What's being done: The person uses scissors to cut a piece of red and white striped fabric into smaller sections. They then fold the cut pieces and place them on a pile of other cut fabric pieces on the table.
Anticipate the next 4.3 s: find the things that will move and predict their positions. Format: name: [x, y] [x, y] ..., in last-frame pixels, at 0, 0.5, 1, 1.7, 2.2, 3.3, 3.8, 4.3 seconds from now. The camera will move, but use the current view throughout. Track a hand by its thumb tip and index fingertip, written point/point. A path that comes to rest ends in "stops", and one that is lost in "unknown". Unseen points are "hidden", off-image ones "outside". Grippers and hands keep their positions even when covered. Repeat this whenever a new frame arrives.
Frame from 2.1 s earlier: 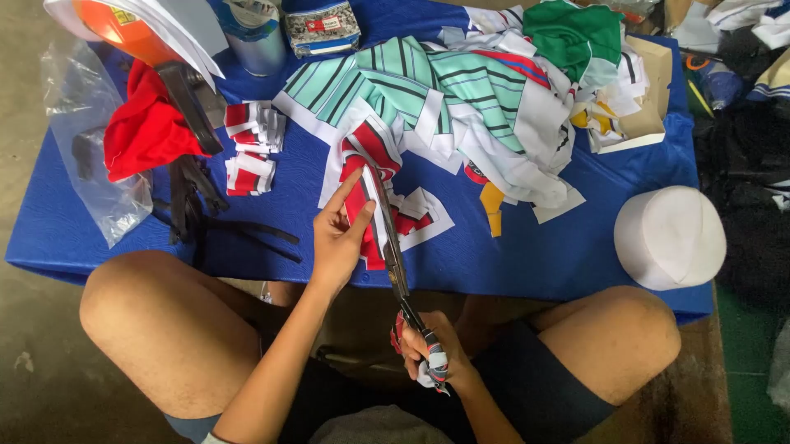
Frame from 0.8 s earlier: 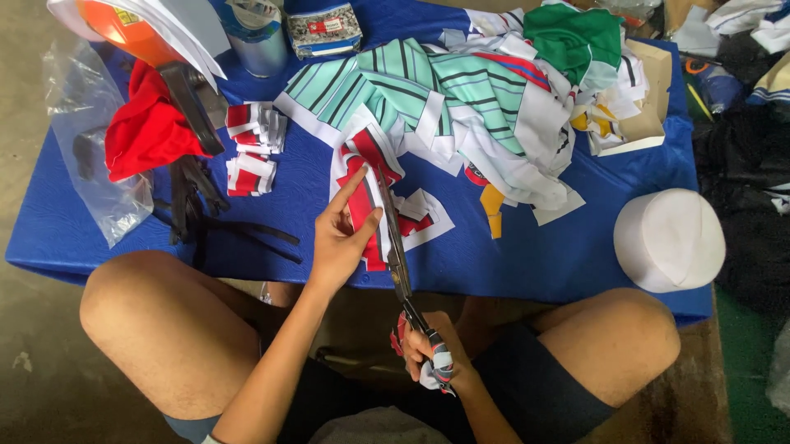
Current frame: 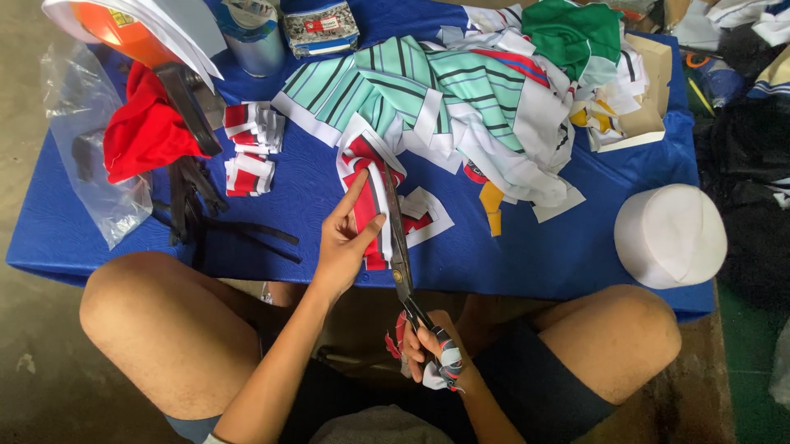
left hand: [383, 218]/[363, 171] [383, 220]/[364, 172] [384, 220]/[365, 171] [347, 187]/[344, 193] [342, 186]/[337, 188] [365, 200]/[352, 171] stops
right hand: [419, 331]/[413, 347] [435, 339]/[420, 348] [411, 331]/[419, 352] [394, 339]/[409, 350] [392, 339]/[409, 351] [404, 345]/[408, 347] [401, 332]/[410, 350] [403, 335]/[410, 348]

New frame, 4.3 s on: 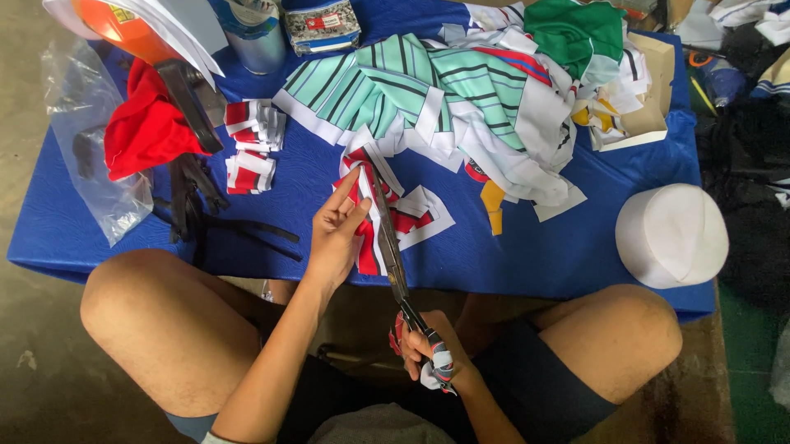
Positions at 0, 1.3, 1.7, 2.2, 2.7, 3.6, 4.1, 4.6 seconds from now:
left hand: [368, 205]/[356, 170] [368, 205]/[354, 169] [335, 180]/[334, 198] [350, 184]/[348, 199] [359, 193]/[361, 185] stops

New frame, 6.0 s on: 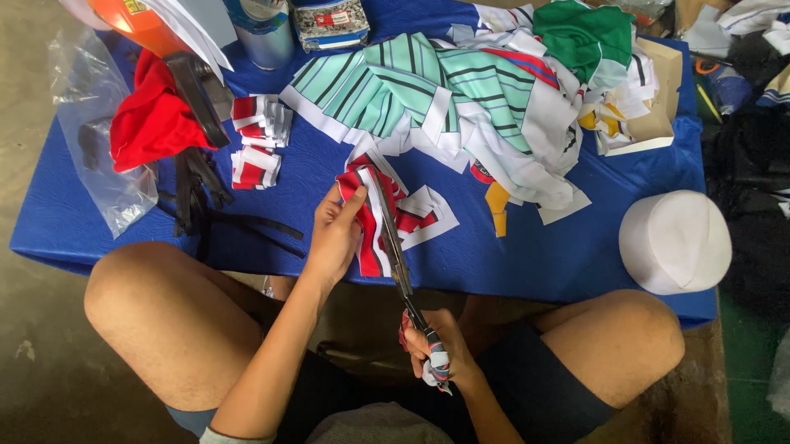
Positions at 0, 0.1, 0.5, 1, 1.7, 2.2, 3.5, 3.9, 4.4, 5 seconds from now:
left hand: [363, 189]/[368, 177] [364, 191]/[368, 176] [362, 190]/[368, 180] [364, 191]/[369, 180] [366, 191]/[362, 172] [369, 200]/[363, 167] [373, 208]/[362, 161] stops

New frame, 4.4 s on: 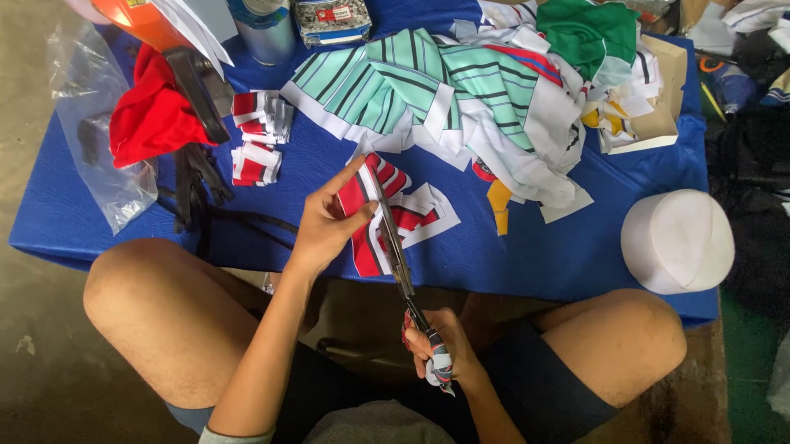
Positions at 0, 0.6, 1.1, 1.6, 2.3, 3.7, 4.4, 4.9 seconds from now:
large scissors with cloth-wrapped handles: [405, 279] [404, 279] [406, 278] [406, 278] [407, 278] [402, 280] [403, 281] [449, 198]
red and white striped fabric: [377, 213] [377, 214] [377, 213] [376, 213] [376, 212] [373, 214] [374, 215] [398, 137]
left hand: [375, 205]/[364, 157] [375, 205]/[363, 157] [378, 212]/[368, 158] [380, 212]/[369, 157] [381, 214]/[370, 157] [359, 185]/[355, 156] [370, 200]/[370, 159] [393, 55]/[401, 8]
right hand: [402, 330]/[417, 346] [401, 331]/[418, 346] [405, 337]/[422, 347] [403, 331]/[419, 347] [402, 333]/[429, 349] [401, 333]/[416, 349] [410, 344]/[428, 356] [471, 247]/[468, 290]

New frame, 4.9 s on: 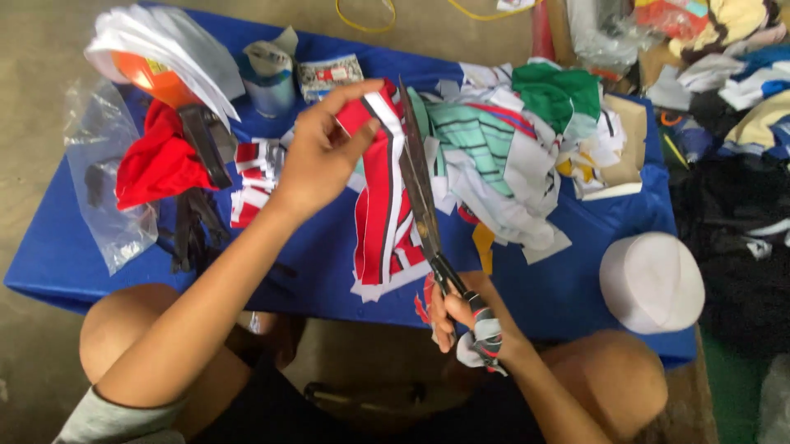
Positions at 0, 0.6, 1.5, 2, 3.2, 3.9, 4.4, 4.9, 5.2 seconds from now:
large scissors with cloth-wrapped handles: [431, 244] [414, 266] stops
red and white striped fabric: [383, 191] [371, 201] [373, 206] stops
left hand: [379, 124]/[384, 87] [378, 176]/[378, 124] [384, 194]/[375, 125] [384, 199]/[369, 126] [386, 206]/[368, 125] [388, 210]/[367, 127] [386, 211]/[367, 126] [385, 211]/[368, 127] [384, 219]/[366, 128]
right hand: [451, 290]/[450, 331] [446, 309]/[438, 339] [438, 324]/[437, 340] [412, 325]/[433, 335] [415, 325]/[433, 337] [411, 326]/[426, 333] [412, 323]/[427, 335] [409, 320]/[425, 338] [413, 330]/[433, 342]

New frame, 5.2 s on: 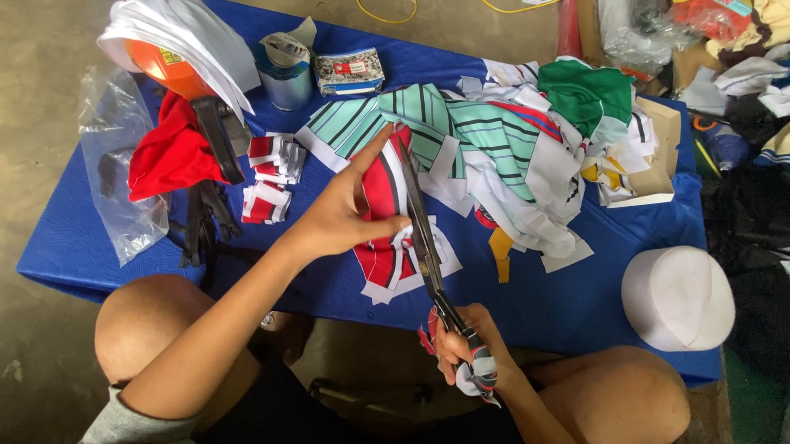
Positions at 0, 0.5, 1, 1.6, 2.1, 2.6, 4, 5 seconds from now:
left hand: [406, 224]/[392, 127] [398, 189]/[392, 125] [396, 194]/[387, 116] [402, 208]/[385, 111] [396, 182]/[392, 126] [399, 194]/[395, 128] [398, 193]/[391, 126] [379, 164]/[352, 118]
right hand: [428, 339]/[449, 353] [436, 324]/[451, 350] [426, 339]/[454, 356] [452, 326]/[454, 352] [421, 331]/[451, 354] [442, 329]/[451, 355] [426, 335]/[436, 345] [427, 334]/[441, 348]

